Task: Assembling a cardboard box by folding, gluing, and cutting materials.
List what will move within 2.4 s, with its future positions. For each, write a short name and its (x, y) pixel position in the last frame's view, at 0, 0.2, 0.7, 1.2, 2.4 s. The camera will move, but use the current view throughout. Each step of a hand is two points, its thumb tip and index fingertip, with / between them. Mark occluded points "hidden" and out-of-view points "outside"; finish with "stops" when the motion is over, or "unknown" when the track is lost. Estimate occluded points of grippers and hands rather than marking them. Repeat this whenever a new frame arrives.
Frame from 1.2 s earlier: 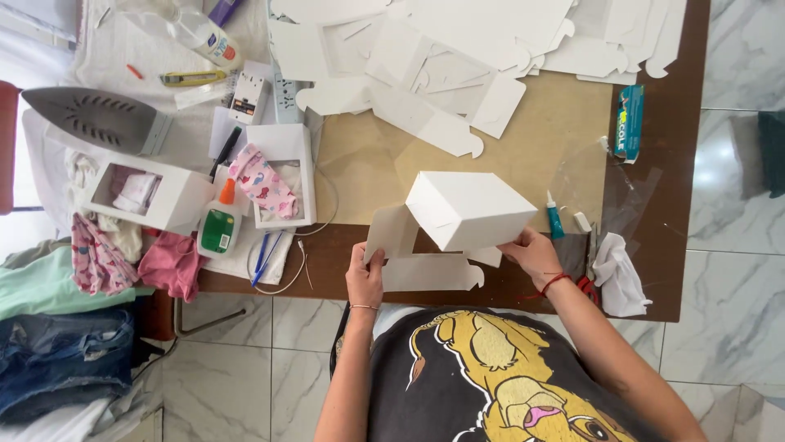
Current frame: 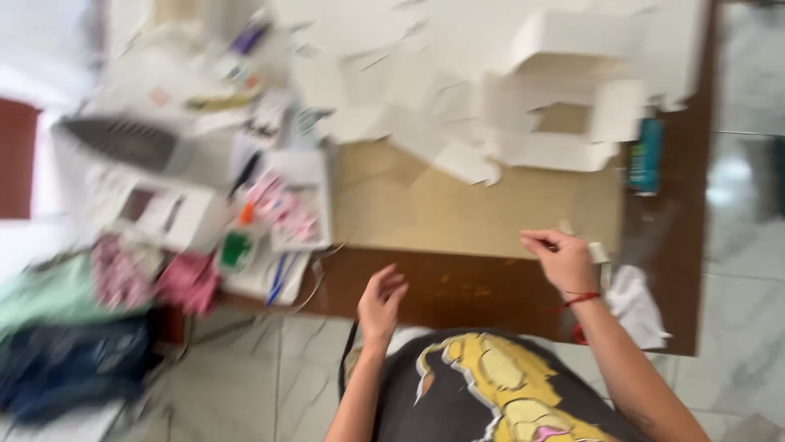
white window box with cream cloth: (298, 199) (298, 199) (298, 199) (293, 203) (422, 243)
pink patterned cloth: (281, 206) (281, 206) (281, 206) (252, 203) (259, 211)
left hand: (404, 287)/(392, 266) (371, 269)/(357, 259) (323, 229)/(259, 209) (277, 234)/(286, 234) (374, 284)/(387, 269)
right hand: (525, 240)/(524, 235) (470, 263)/(467, 258) (447, 290)/(445, 268) (442, 284)/(439, 264) (440, 265)/(438, 257)

